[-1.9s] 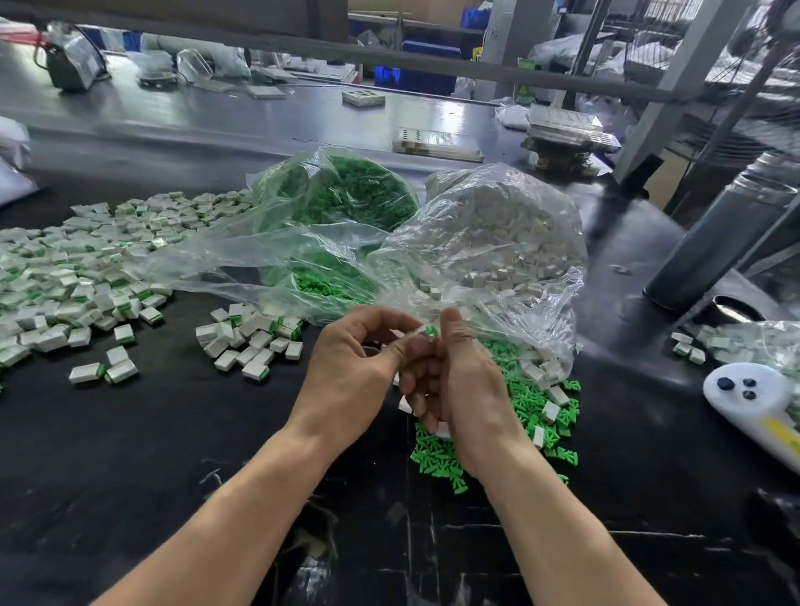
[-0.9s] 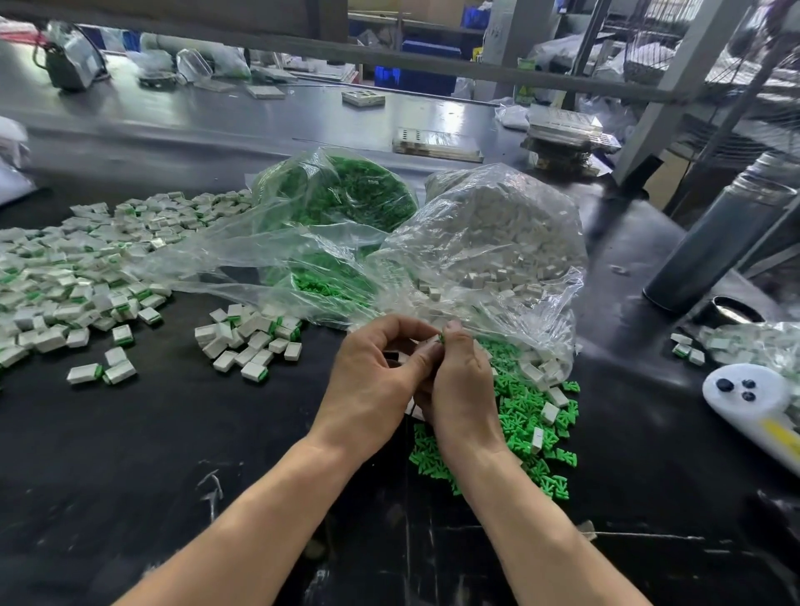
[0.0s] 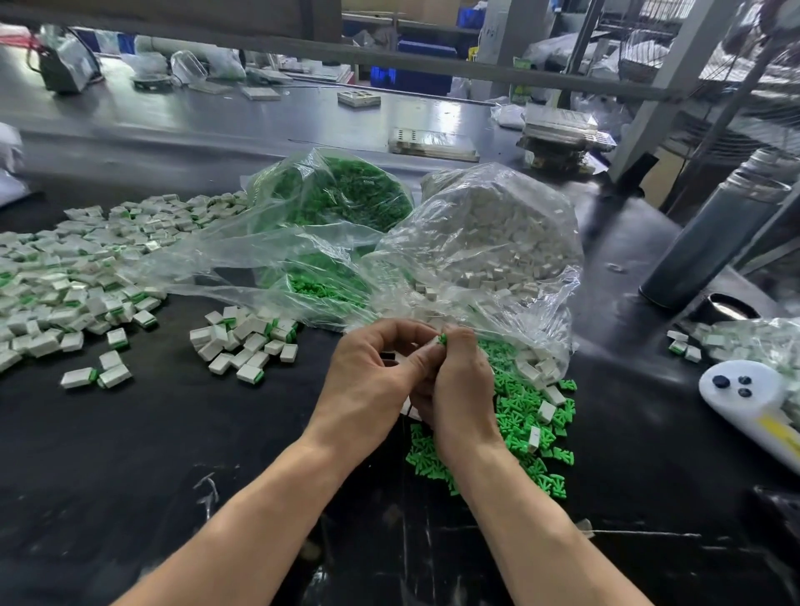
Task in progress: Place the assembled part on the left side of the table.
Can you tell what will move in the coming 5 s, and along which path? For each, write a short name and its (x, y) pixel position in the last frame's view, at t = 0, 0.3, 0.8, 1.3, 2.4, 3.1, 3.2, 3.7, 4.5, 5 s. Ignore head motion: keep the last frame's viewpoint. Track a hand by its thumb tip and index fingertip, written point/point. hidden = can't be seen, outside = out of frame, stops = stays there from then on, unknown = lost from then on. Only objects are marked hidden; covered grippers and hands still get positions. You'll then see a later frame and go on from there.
white plastic block: (434, 341) (433, 340) (430, 339) (430, 338) (402, 339) (260, 327) (255, 327) hidden hidden hidden
small green plastic clip: (442, 339) (440, 339) (436, 337) (436, 335) (407, 338) hidden hidden hidden hidden hidden
white plastic block: hidden hidden hidden hidden (399, 381) (399, 381) (399, 381) (399, 381) (397, 376) (410, 341)
left hand: (443, 345)/(441, 346) (443, 343)/(444, 340) (438, 343)/(440, 339) (439, 342)/(440, 339) (406, 346)/(405, 338) (274, 329)/(280, 316) (266, 328)/(272, 316) (285, 331)/(292, 332) (409, 378)/(400, 370) (405, 333)/(411, 309)
right hand: (448, 323)/(395, 330) (446, 326)/(399, 324) (446, 330)/(397, 334) (442, 331)/(395, 337) (409, 344)/(407, 339) (438, 334)/(436, 354) (443, 333)/(441, 350) (453, 370)/(464, 377) (440, 349)/(450, 354) (433, 331)/(433, 331)

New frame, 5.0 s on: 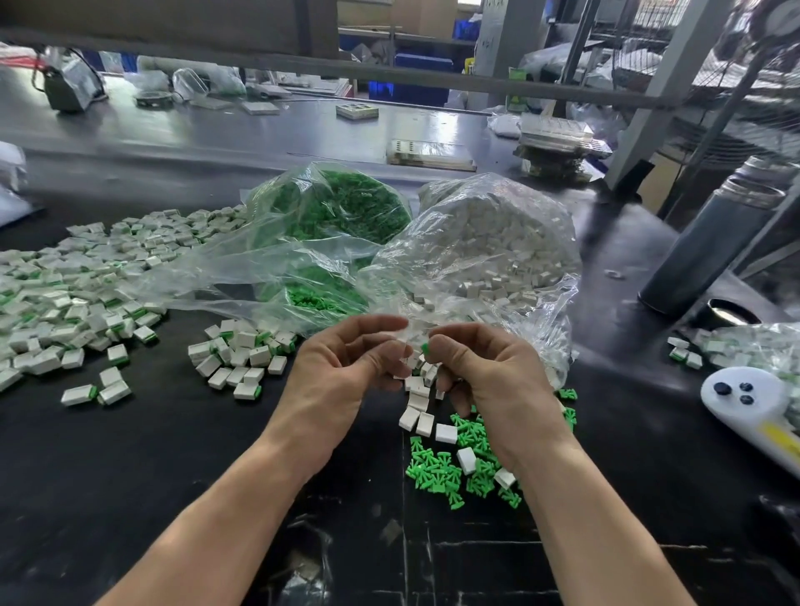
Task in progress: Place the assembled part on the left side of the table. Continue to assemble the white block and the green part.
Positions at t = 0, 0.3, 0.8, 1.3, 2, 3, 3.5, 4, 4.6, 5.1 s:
white plastic block: (408, 354) (400, 345) (400, 349) (402, 347) (399, 369) (397, 368) (406, 350) (430, 358) (431, 350) (434, 351)
small green plastic clip: (425, 349) (415, 346) (410, 349) (416, 345) (407, 369) (404, 366) (420, 344) (439, 355) (438, 346) (441, 349)
left hand: (402, 346)/(408, 322) (387, 334)/(388, 325) (398, 340)/(398, 342) (410, 352)/(401, 344) (401, 376)/(405, 368) (397, 377)/(401, 371) (414, 351)/(411, 346) (437, 364)/(436, 358) (439, 356)/(435, 350) (444, 353)/(441, 351)
right hand: (431, 343)/(431, 343) (424, 349)/(422, 345) (422, 345)/(417, 346) (425, 341)/(424, 346) (416, 367)/(414, 371) (410, 370)/(404, 370) (445, 309)/(392, 369) (449, 332)/(399, 369) (449, 322)/(398, 368) (447, 336)/(408, 370)

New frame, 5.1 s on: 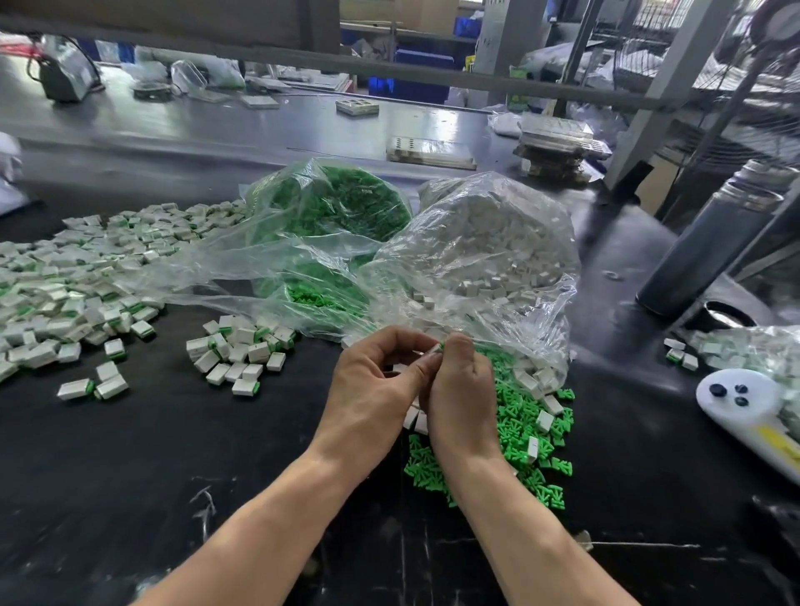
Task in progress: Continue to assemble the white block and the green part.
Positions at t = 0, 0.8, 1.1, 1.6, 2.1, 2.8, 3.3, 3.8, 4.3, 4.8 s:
white plastic block: (434, 350) (431, 348) (430, 347) (405, 346) (408, 352) hidden hidden hidden hidden hidden
small green plastic clip: (441, 347) (436, 346) (435, 344) (410, 344) hidden hidden hidden hidden hidden hidden
white plastic block: (410, 417) (410, 417) (410, 417) (410, 417) (410, 417) (410, 417) (412, 416) (398, 391) (405, 358) (403, 353)
left hand: (444, 352)/(441, 349) (439, 350)/(438, 347) (440, 348)/(438, 345) (419, 349)/(413, 340) (409, 359)/(405, 349) (309, 336)/(311, 336) (427, 417)/(417, 398) (411, 398)/(409, 381) (418, 369)/(408, 349) (414, 360)/(412, 343)
right hand: (447, 334)/(407, 368) (446, 336)/(404, 361) (447, 332)/(398, 356) (415, 344)/(410, 338) (416, 349)/(412, 352) (461, 354)/(460, 363) (455, 396)/(458, 395) (440, 367)/(444, 363) (429, 347)/(431, 343) (419, 352)/(416, 349)

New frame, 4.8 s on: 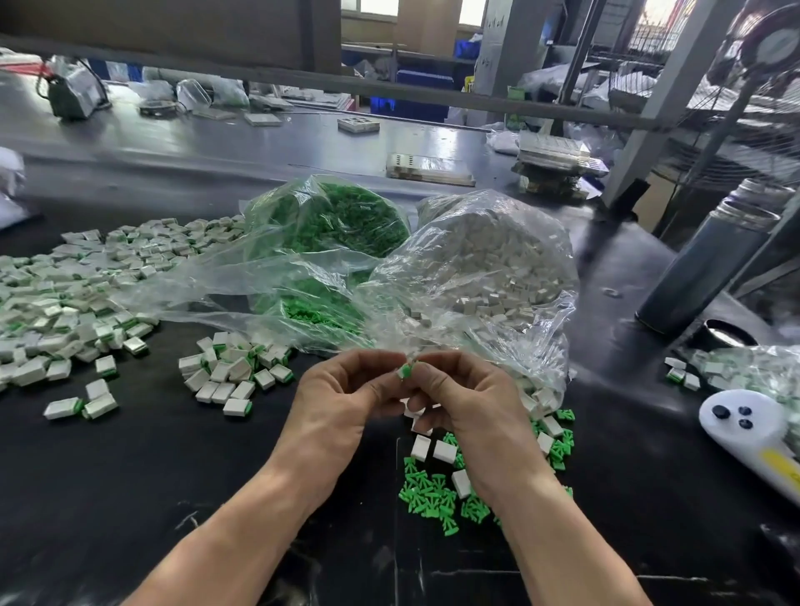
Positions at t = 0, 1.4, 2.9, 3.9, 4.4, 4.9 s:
white plastic block: (398, 375) (398, 375) (396, 374) (436, 381) (438, 377) (433, 373)
small green plastic clip: (406, 371) (407, 371) (402, 368) (443, 377) (447, 373) (440, 368)
left hand: (410, 380)/(408, 362) (399, 372)/(397, 367) (399, 377)/(399, 378) (442, 384)/(441, 378) (441, 379)/(439, 377) (446, 374)/(437, 374)
right hand: (415, 371)/(412, 369) (415, 366)/(414, 370) (406, 372)/(404, 376) (454, 345)/(398, 366) (457, 347)/(409, 378) (450, 352)/(405, 370)

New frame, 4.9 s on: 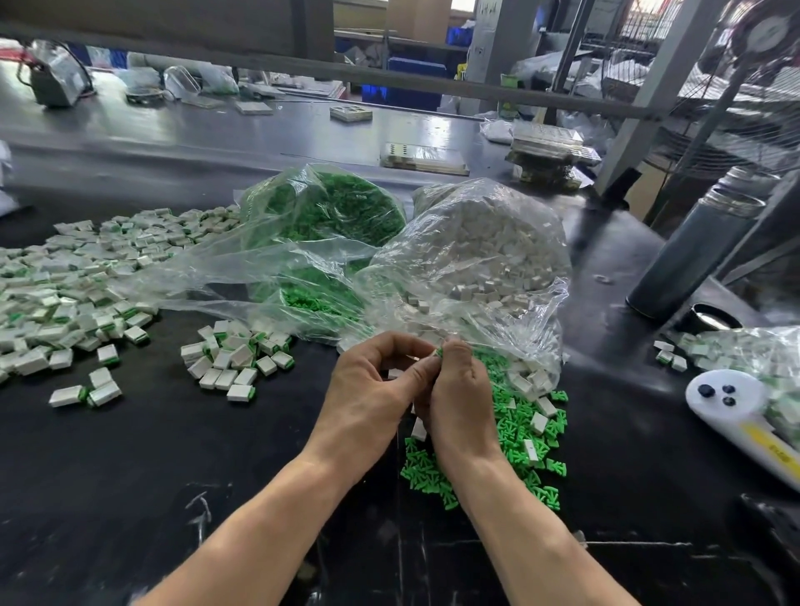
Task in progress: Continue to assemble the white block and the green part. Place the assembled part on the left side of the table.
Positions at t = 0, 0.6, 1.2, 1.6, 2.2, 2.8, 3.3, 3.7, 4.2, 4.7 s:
white plastic block: (434, 355) (433, 352) (404, 353) hidden hidden hidden hidden hidden hidden hidden
small green plastic clip: (439, 351) (438, 350) (409, 350) hidden hidden hidden hidden hidden hidden hidden
left hand: (445, 356)/(437, 356) (442, 354)/(434, 351) (412, 355)/(409, 347) (333, 359)/(327, 359) (270, 341)/(275, 337) (388, 372)/(381, 341) (386, 372)/(379, 328) (414, 404)/(393, 337) (384, 391)/(400, 357) (383, 389)/(372, 369)
right hand: (448, 336)/(405, 354) (451, 324)/(401, 361) (414, 345)/(411, 351) (427, 348)/(423, 361) (453, 341)/(447, 357) (489, 365)/(486, 346) (477, 396)/(488, 370) (460, 388)/(460, 370) (428, 376)/(431, 354) (427, 366)/(438, 371)

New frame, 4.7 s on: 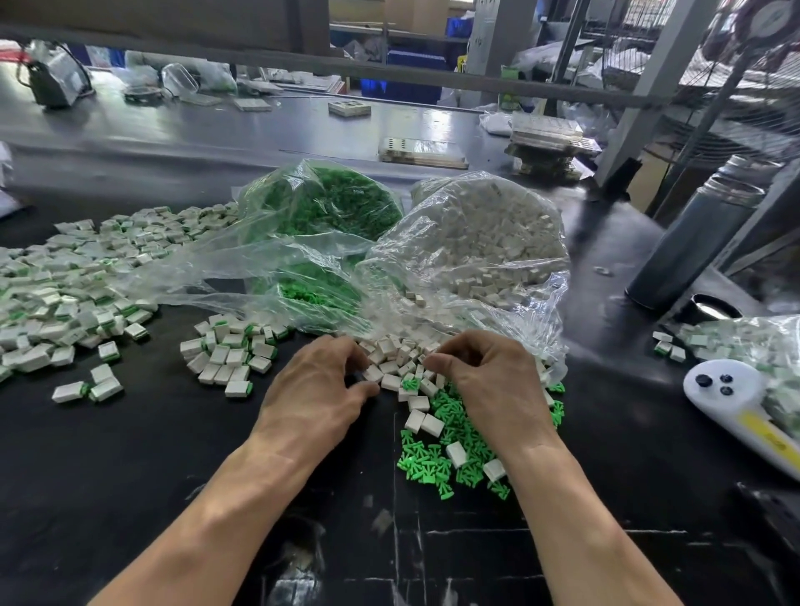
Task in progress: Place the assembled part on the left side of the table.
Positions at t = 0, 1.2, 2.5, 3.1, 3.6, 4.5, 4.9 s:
white plastic block: (371, 374) (400, 347) (407, 354) (402, 357) (389, 358) (402, 353) (396, 354)
small green plastic clip: hidden (414, 333) (409, 347) (403, 345) (391, 352) (405, 348) (400, 351)
left hand: (380, 382)/(369, 363) (405, 349)/(399, 339) (415, 361)/(407, 357) (402, 360)/(398, 359) (390, 365)/(388, 362) (403, 360)/(403, 356) (397, 358)/(394, 352)
right hand: (423, 359)/(434, 364) (422, 337)/(416, 327) (417, 337)/(416, 340) (405, 347)/(405, 346) (395, 353)/(393, 352) (411, 350)/(409, 350) (402, 357)/(400, 357)

